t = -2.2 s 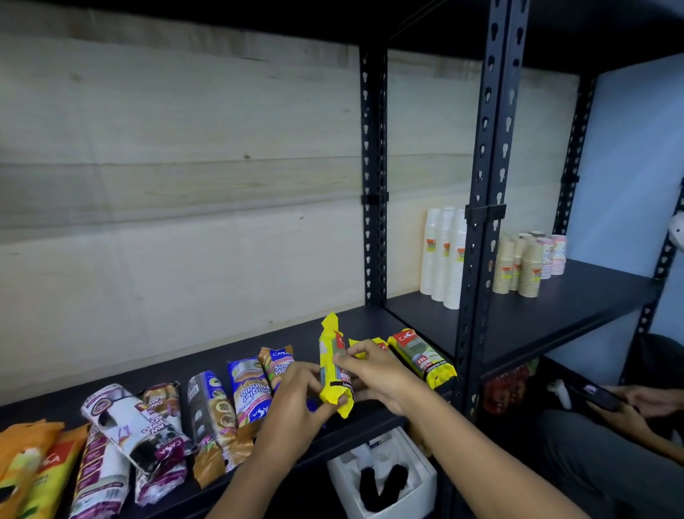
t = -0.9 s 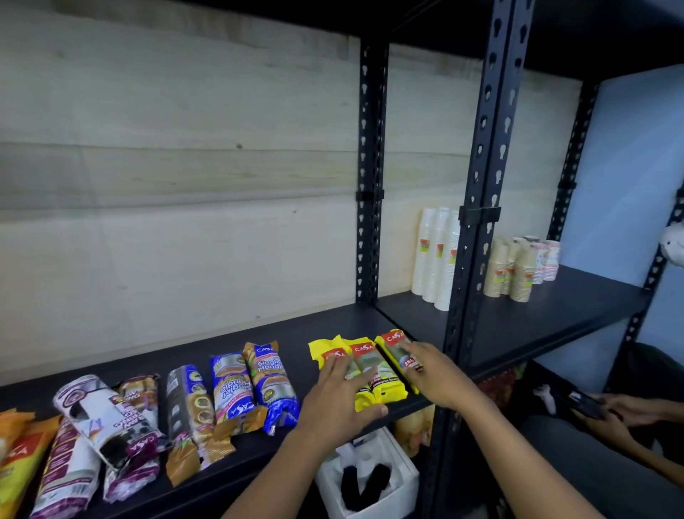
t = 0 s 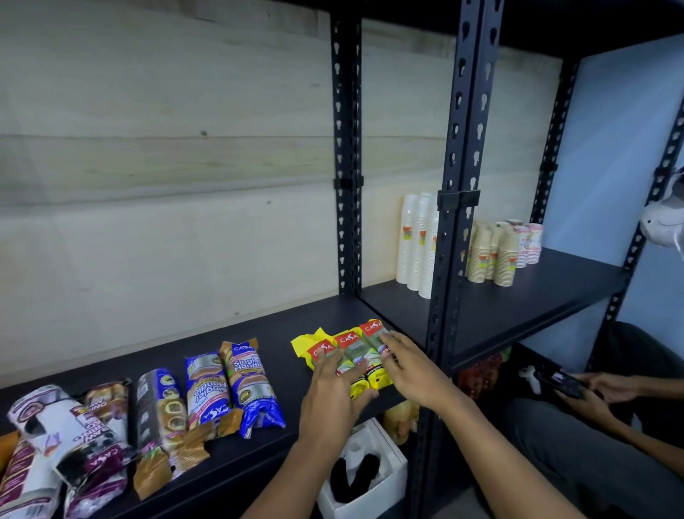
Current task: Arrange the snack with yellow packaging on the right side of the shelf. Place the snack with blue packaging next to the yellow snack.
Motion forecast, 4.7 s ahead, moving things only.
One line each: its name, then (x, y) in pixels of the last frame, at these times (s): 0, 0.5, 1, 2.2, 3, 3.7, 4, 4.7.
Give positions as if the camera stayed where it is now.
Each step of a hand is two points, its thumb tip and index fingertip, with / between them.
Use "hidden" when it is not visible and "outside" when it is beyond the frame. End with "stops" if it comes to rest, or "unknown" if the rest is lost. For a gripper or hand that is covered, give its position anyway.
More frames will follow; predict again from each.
yellow snack pack: (331, 363) (318, 368) (315, 379) stops
blue snack pack: (250, 386) (250, 386) (231, 391) (265, 387) (253, 394) (249, 386) (250, 385) (256, 383)
blue snack pack: (210, 396) (210, 396) (205, 389) (225, 419) (202, 398) (214, 417) (213, 417) (200, 422)
left hand: (375, 390)/(366, 359) (340, 377)/(330, 354) (216, 413)/(212, 385) (201, 424)/(246, 379) (227, 379)/(203, 372) (257, 439)/(245, 383) (261, 434)/(246, 379) (268, 433)/(251, 378)
right hand: (382, 354)/(382, 332) (359, 346)/(356, 326) (248, 398)/(248, 365) (287, 394)/(284, 371) (278, 402)/(274, 378) (270, 402)/(270, 370) (276, 399)/(272, 369) (284, 396)/(279, 369)

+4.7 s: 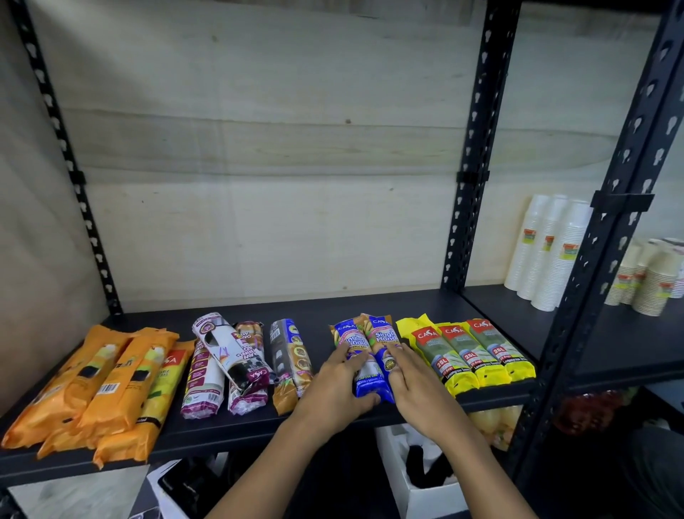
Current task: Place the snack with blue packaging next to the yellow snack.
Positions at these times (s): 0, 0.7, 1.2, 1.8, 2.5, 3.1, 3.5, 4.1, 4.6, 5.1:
blue snack pack: (385, 346) (384, 363) stops
blue snack pack: (361, 358) (338, 384) (338, 384) (338, 384) (338, 384) (338, 384) (333, 360) (344, 355) (344, 350) (338, 364)
blue snack pack: (291, 362) (279, 365) (278, 378) (279, 385) (303, 368) (291, 373) (304, 375) (312, 371) (313, 370) (307, 363)
left hand: (379, 393)/(367, 343) (290, 367)/(296, 354) (274, 378)/(281, 365) (276, 372)/(284, 357) (274, 383)/(278, 364) (276, 371)/(276, 364) (280, 378)/(280, 369) (282, 381)/(282, 372) (282, 382)/(282, 371) (278, 377)/(277, 360)
right hand: (395, 366)/(390, 342) (308, 394)/(303, 354) (313, 415)/(290, 375) (325, 320)/(314, 316) (316, 318)/(308, 323) (286, 378)/(300, 347) (315, 378)/(313, 348) (311, 386)/(316, 354) (309, 376)/(314, 354) (296, 374)/(293, 366)

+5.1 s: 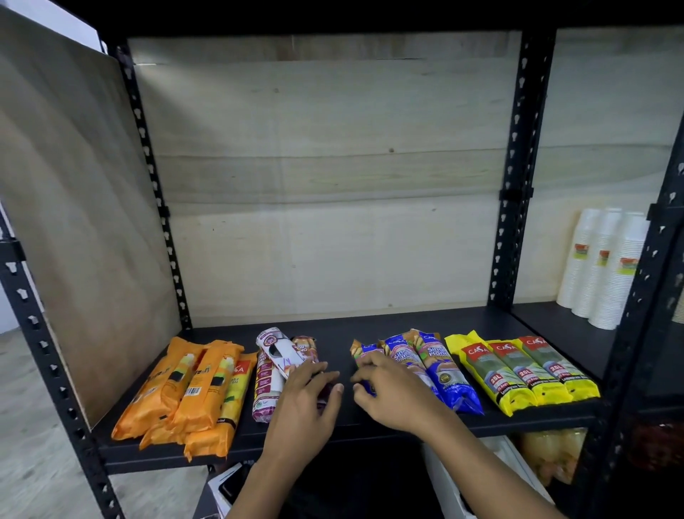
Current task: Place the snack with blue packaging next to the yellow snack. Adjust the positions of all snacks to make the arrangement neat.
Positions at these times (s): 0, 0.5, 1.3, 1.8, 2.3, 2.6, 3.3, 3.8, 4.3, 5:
white and purple snack pack: (285, 356) (287, 355) (312, 354) (337, 364) (333, 367) (331, 365) (328, 370) (333, 374) stops
white and purple snack pack: (305, 351) (305, 351) (305, 351) (305, 351) (305, 351) (305, 351) (272, 371) (273, 373) (286, 373) (290, 373)
left hand: (338, 386)/(336, 371) (304, 417)/(266, 367) (284, 413)/(265, 388) (283, 413)/(272, 388) (287, 418)/(272, 392) (291, 418)/(272, 393) (304, 416)/(303, 388) (304, 409)/(294, 366) (302, 425)/(300, 391) (308, 427)/(300, 378)
right hand: (354, 383)/(350, 377) (283, 368)/(294, 348) (351, 350)/(316, 321) (332, 355)/(312, 353) (324, 395)/(327, 366) (326, 419)/(322, 379) (345, 389)/(338, 382) (334, 417)/(327, 374) (319, 426)/(319, 384) (317, 418)/(327, 372)

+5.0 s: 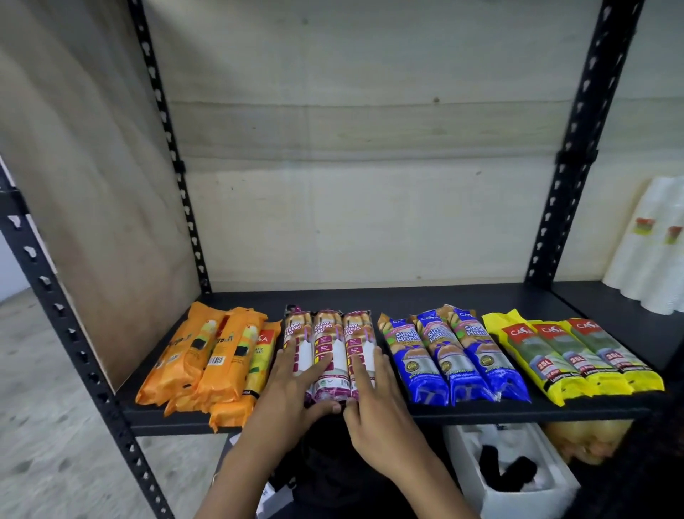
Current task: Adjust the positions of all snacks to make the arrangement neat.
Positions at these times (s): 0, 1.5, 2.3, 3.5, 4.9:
white and purple snack pack: (361, 351) (363, 357) (361, 353) (329, 411) (329, 411)
white and purple snack pack: (330, 355) (330, 357) (329, 356) (308, 390) (308, 390)
white and purple snack pack: (298, 349) (299, 351) (297, 352) (259, 363) (259, 363)
orange snack pack: (230, 355) (230, 355) (230, 355) (232, 353) (366, 345)
orange snack pack: (184, 352) (184, 352) (184, 352) (187, 341) (308, 347)
left hand: (339, 404)/(329, 352) (339, 404)/(328, 350) (339, 404)/(326, 352) (198, 357)/(189, 336) (185, 371)/(187, 364)
right hand: (347, 396)/(359, 348) (387, 367)/(390, 337) (363, 370)/(359, 350) (225, 352)/(238, 354) (256, 367)/(267, 341)

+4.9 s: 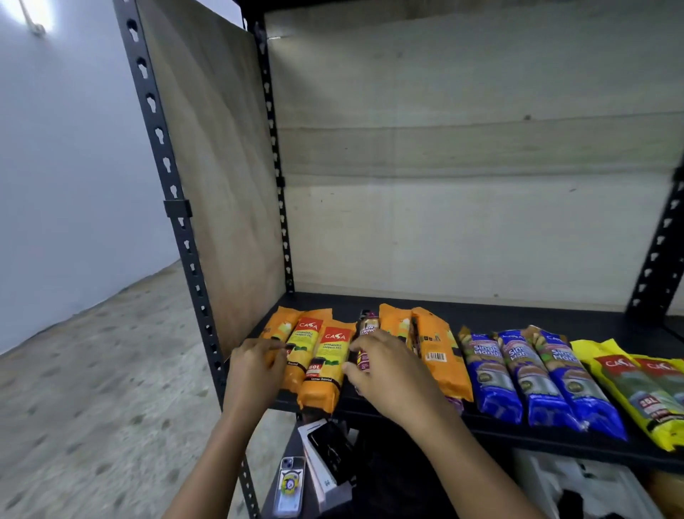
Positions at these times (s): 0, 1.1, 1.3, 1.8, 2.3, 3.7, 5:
orange snack pack: (441, 353) (441, 353) (441, 353) (441, 353) (441, 353) (441, 353) (397, 335)
orange snack pack: (398, 334) (398, 334) (398, 334) (398, 334) (398, 334) (398, 334) (350, 306)
orange snack pack: (327, 366) (330, 354) (330, 355) (328, 352) (326, 346) (328, 351) (329, 362)
orange snack pack: (301, 348) (301, 348) (301, 348) (299, 346) (298, 343) (301, 342) (285, 365)
orange snack pack: (276, 335) (261, 341) (266, 341) (275, 336) (274, 335) (268, 341) (265, 328)
left hand: (280, 354)/(281, 348) (249, 361)/(251, 347) (252, 369)/(258, 353) (292, 366)/(290, 340) (292, 376)/(292, 345) (321, 345)/(320, 335) (337, 322)/(335, 307)
right hand: (344, 356)/(351, 335) (309, 396)/(311, 364) (320, 400)/(312, 363) (313, 397)/(314, 344) (308, 389)/(315, 341) (343, 336)/(341, 314) (391, 342)/(400, 312)

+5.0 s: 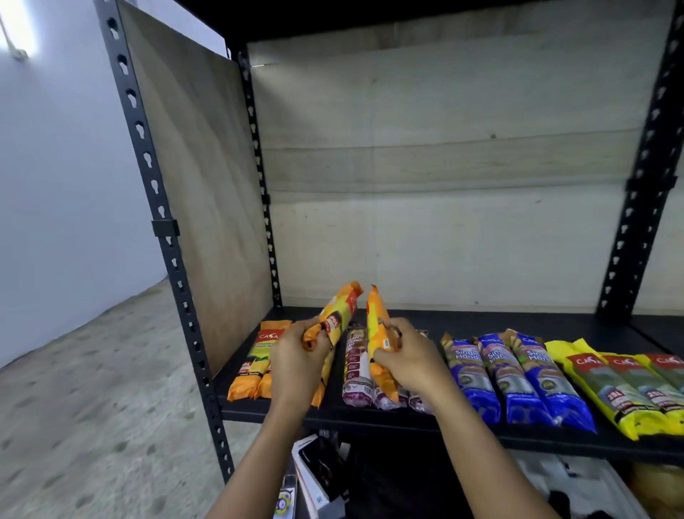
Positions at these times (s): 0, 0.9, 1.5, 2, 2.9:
orange snack pack: (381, 342) (303, 342) (299, 345) stops
orange snack pack: (333, 316) (271, 335) (268, 340) stops
left hand: (323, 332)/(320, 318) (251, 352)/(248, 345) (276, 367)/(265, 337) (281, 385)/(271, 341) (268, 358)/(269, 341)
right hand: (375, 350)/(383, 320) (285, 342)/(291, 339) (288, 351)/(308, 331) stops

